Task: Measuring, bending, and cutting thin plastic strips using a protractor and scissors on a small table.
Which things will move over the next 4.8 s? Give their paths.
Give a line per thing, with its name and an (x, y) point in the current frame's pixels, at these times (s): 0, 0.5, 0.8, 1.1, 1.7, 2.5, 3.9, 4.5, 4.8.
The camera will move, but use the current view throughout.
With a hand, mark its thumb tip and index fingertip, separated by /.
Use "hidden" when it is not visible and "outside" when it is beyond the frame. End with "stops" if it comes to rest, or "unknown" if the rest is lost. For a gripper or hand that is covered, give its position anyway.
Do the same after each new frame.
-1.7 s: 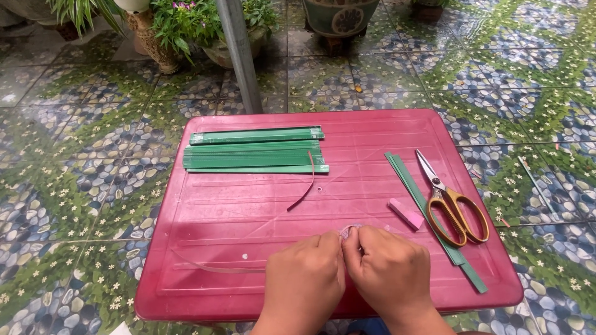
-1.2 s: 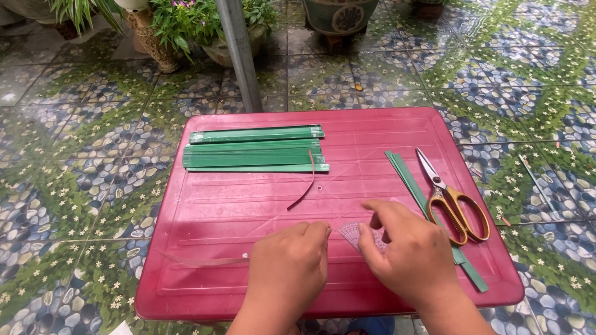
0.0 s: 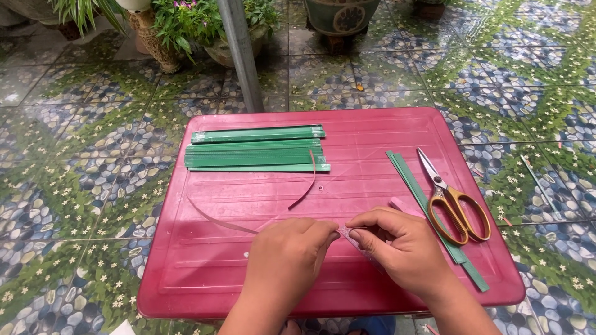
long pink plastic strip: (248, 230) (249, 232) (250, 232) (251, 233) (247, 231) (245, 212) (243, 230) (242, 227) (237, 230)
left hand: (336, 232)/(330, 233) (332, 234)/(335, 235) (330, 234)/(334, 236) (330, 234)/(333, 237) (331, 232)/(332, 234) (302, 233)/(325, 241) (331, 233)/(328, 235) (325, 232)/(324, 236) (320, 228)/(320, 232)
right hand: (353, 234)/(347, 227) (346, 235)/(344, 232) (347, 233)/(347, 231) (345, 234)/(348, 232) (349, 235)/(350, 232) (341, 263)/(351, 266) (358, 229)/(359, 222) (355, 230)/(355, 225) (373, 222)/(370, 221)

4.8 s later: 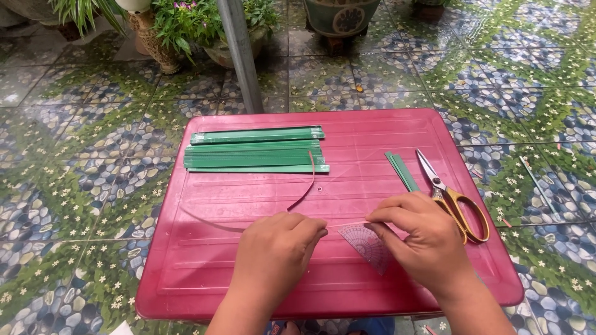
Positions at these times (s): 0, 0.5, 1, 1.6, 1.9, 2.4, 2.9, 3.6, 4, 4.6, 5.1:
long pink plastic strip: (237, 230) (240, 232) (244, 237) (341, 229) (345, 228) (341, 228) (339, 230) (437, 222) (441, 222) (451, 242) (461, 236)
left hand: (320, 228)/(320, 232) (326, 232)/(324, 234) (329, 231)/(321, 244) (336, 232)/(333, 241) (339, 231)/(337, 233) (327, 228)/(327, 230) (333, 231)/(327, 234) (334, 232)/(331, 235) (330, 231)/(331, 233) (331, 233)/(330, 236) (317, 225)/(312, 228)
right hand: (372, 222)/(369, 221) (353, 230)/(355, 227) (344, 230)/(344, 235) (347, 229)/(350, 233) (349, 226)/(353, 232) (351, 224)/(352, 228) (345, 227)/(349, 231) (342, 229)/(346, 232) (344, 228)/(350, 231) (347, 226)/(356, 232) (361, 220)/(365, 227)

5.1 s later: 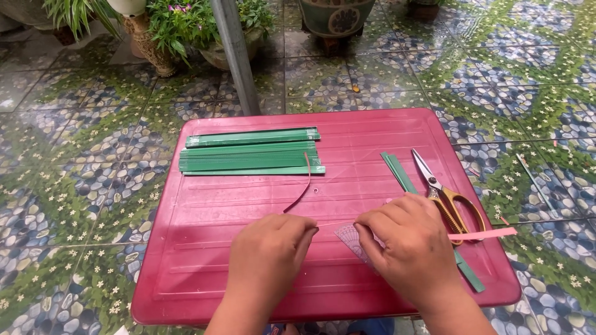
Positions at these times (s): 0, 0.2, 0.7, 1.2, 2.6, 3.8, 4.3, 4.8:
long pink plastic strip: (458, 236) (449, 238) (447, 245) (451, 254) (455, 244) (481, 252) (476, 253) (470, 251)
left hand: (314, 227)/(309, 230) (325, 232)/(321, 236) (326, 234)/(327, 235) (330, 235)/(329, 237) (334, 235)/(324, 236) (319, 245)/(337, 224) (327, 238)/(333, 228) (332, 239)/(335, 239)
right hand: (358, 221)/(362, 229) (346, 227)/(351, 230) (339, 230)/(342, 233) (342, 229)/(346, 232) (340, 232)/(345, 234) (343, 229)/(351, 231) (341, 230)/(348, 234) (343, 230)/(349, 235)

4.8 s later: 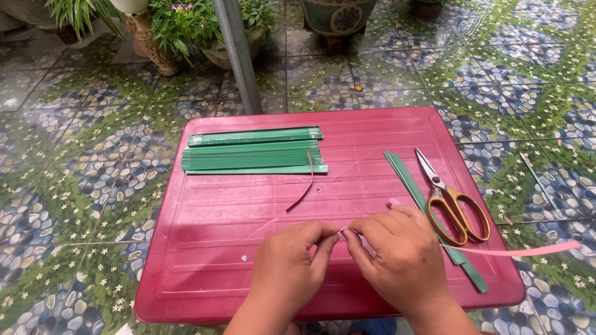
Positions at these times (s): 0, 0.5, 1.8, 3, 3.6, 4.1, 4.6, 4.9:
long pink plastic strip: (475, 250) (462, 229) (449, 230) (444, 230) (439, 225) (435, 225) (333, 232) (335, 234)
left hand: (335, 238)/(338, 238) (334, 236)/(338, 234) (331, 235)/(333, 233) (328, 235)/(332, 237) (320, 228)/(314, 238) (332, 235)/(325, 237) (313, 232)/(318, 236) (324, 236)/(323, 243)

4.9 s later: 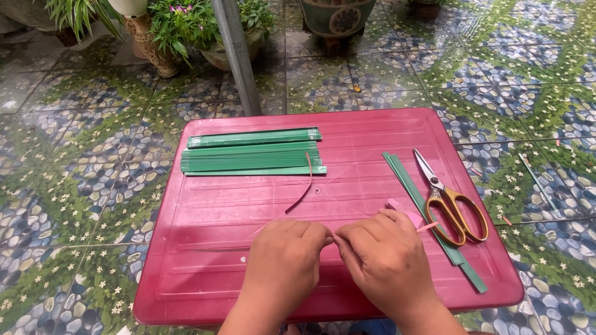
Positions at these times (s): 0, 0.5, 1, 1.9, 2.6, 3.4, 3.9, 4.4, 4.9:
long pink plastic strip: (333, 234) (330, 236) (328, 232) (232, 246) (235, 243) (233, 246) (236, 241) (232, 240) (230, 237)
left hand: (322, 236)/(321, 243) (311, 238)/(317, 243) (308, 233)/(313, 238) (328, 232)/(317, 236) (327, 235)/(321, 238) (330, 235)/(319, 243) (324, 234)/(317, 244) stops

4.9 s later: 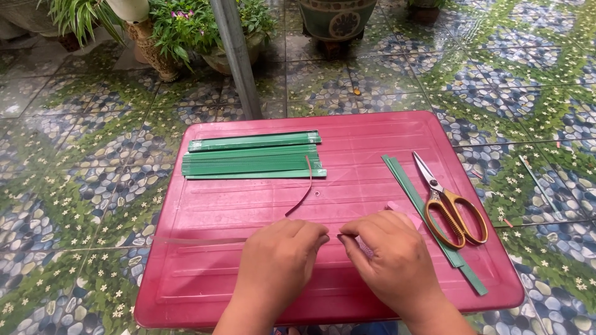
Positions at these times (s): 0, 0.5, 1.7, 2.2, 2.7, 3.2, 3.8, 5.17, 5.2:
long pink plastic strip: (229, 240) (225, 239) (371, 114) (278, 169) (278, 172) (277, 175) (278, 184) (269, 185) (263, 182)
left hand: (325, 235)/(321, 238) (312, 232)/(315, 234) (318, 217)/(323, 207) (327, 217)/(336, 221) (321, 215)/(331, 217) (319, 215)/(327, 214) (317, 214)/(327, 216) (310, 211)/(319, 210) (308, 209)/(316, 206)
right hand: (342, 234)/(343, 236) (355, 232)/(356, 233) (399, 198)/(393, 195) (333, 242)/(330, 252) (334, 241)/(331, 250) (332, 241)/(331, 250) (334, 238)/(334, 245) (339, 236)/(342, 248) (340, 236)/(343, 248)

